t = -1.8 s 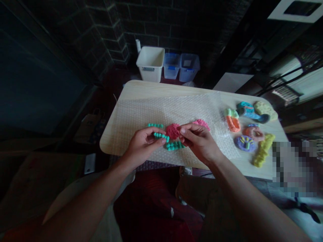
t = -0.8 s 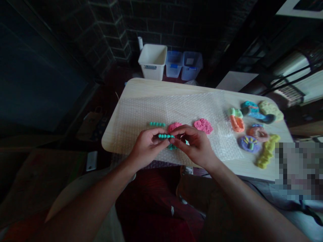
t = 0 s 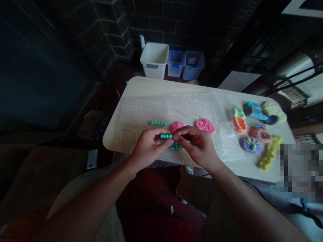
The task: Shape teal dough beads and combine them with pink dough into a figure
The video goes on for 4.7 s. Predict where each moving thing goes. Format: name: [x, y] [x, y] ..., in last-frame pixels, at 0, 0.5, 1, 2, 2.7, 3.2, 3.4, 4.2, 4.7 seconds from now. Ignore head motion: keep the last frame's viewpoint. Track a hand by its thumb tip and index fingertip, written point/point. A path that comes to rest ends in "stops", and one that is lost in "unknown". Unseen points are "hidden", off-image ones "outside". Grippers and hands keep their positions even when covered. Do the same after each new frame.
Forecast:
teal dough bead cluster: [167, 136] hidden hidden [170, 139] [171, 140] [166, 140] [159, 138] stops
small teal dough lump: hidden hidden hidden hidden hidden hidden [142, 140] [148, 134] [159, 140]
left hand: [178, 141]/[175, 139] [177, 137]/[176, 139] [175, 136]/[175, 136] [174, 133]/[174, 133] [175, 133]/[174, 134] [170, 132]/[167, 135] [147, 122]/[149, 126] [153, 137]/[150, 134] [160, 139]/[158, 138]
right hand: [174, 137]/[173, 138] [174, 137]/[174, 139] [175, 136]/[174, 137] [175, 138]/[175, 135] [178, 137]/[174, 134] [171, 138]/[172, 131] [166, 137]/[166, 133] [154, 140]/[153, 136] [161, 143]/[154, 141]

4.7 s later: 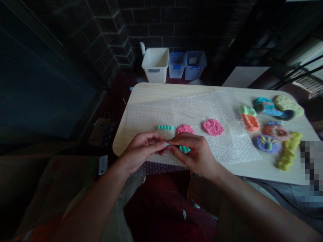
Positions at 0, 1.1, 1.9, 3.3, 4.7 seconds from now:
teal dough bead cluster: [166, 145] [166, 145] [166, 145] [166, 145] [130, 121]
small teal dough lump: [168, 145] hidden hidden hidden [145, 140]
left hand: [169, 144]/[166, 143] [169, 148]/[165, 150] [156, 135]/[155, 134] [161, 142]/[160, 141] [140, 123]/[135, 116]
right hand: [170, 148]/[162, 147] [177, 146]/[176, 145] [196, 124]/[198, 126] [196, 130]/[197, 127] [190, 124]/[192, 134]

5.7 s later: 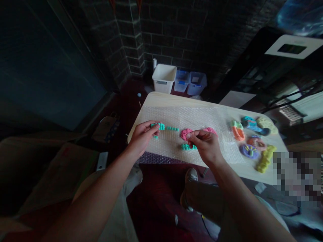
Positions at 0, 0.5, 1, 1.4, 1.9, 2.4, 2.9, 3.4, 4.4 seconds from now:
teal dough bead cluster: [158, 126] [154, 115] [169, 115] [168, 114] [166, 114] [166, 115] [166, 116] [166, 116] [166, 127]
left hand: [161, 126]/[161, 124] [157, 113]/[156, 113] [170, 115]/[170, 114] [170, 112]/[169, 113] [166, 112]/[167, 113] [167, 113]/[168, 113] [168, 113]/[168, 114] [167, 114]/[167, 114] [169, 127]/[168, 125]
right hand: [186, 135]/[187, 139] [201, 117]/[201, 116] [210, 114]/[209, 118] [205, 114]/[203, 123] [200, 117]/[200, 122] [200, 117]/[201, 129] [193, 123]/[190, 125] [192, 124]/[190, 130] [198, 123]/[199, 125]

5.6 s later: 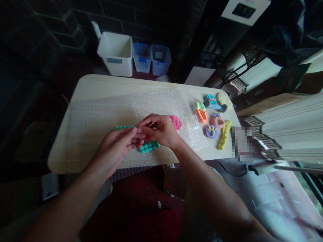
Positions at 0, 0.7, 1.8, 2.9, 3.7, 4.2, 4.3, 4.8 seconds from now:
teal dough bead cluster: hidden [121, 145] [121, 145] [127, 143] [126, 137] [125, 136] stops
left hand: [140, 127]/[142, 132] [132, 126]/[131, 122] [132, 124]/[132, 127] [127, 143]/[128, 141] [130, 137]/[127, 137] [128, 137]/[127, 135] stops
right hand: [136, 129]/[139, 127] [143, 117]/[143, 115] [141, 122]/[140, 118] [139, 123]/[146, 124] [134, 130]/[139, 130] [134, 127]/[135, 130] [134, 128]/[139, 135] [138, 123]/[136, 127]

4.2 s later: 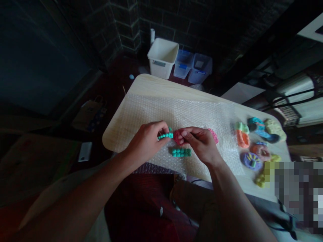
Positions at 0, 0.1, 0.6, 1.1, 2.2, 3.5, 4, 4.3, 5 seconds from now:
teal dough bead cluster: [166, 136] [166, 135] [166, 135] [168, 131] [171, 132] [172, 131] [171, 131] [170, 133] [159, 142]
left hand: [168, 137]/[168, 136] [168, 137]/[169, 136] [167, 136]/[169, 135] [174, 136]/[172, 131] [180, 137]/[177, 134] [182, 137]/[180, 134] [180, 137]/[178, 134] [176, 136]/[174, 131] [142, 140]/[145, 137]
right hand: [181, 132]/[178, 134] [180, 133]/[181, 140] [185, 129]/[180, 131] [188, 131]/[188, 126] [179, 135]/[180, 131] [181, 134]/[181, 133] [181, 134]/[181, 132] [171, 146]/[174, 129] [161, 147]/[162, 140]

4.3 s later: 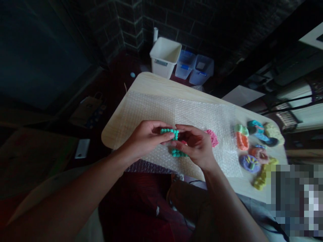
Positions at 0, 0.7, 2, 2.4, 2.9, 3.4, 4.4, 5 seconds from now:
teal dough bead cluster: [171, 132] [159, 142] stops
small teal dough lump: hidden [140, 136] [168, 137] [169, 140] [170, 139] [166, 135] [157, 125] [151, 130]
left hand: [177, 135]/[175, 131] [142, 139]/[145, 136] [171, 140]/[169, 139] [172, 142]/[169, 141] [171, 139]/[169, 140] [171, 141]/[168, 146] [160, 122]/[163, 127] [153, 132]/[152, 129]
right hand: [172, 145]/[176, 128] [161, 147]/[162, 139] [170, 141]/[167, 140] [169, 143]/[166, 142] [169, 142]/[166, 139] [171, 141]/[172, 142] [182, 127]/[178, 137] [182, 130]/[181, 135]

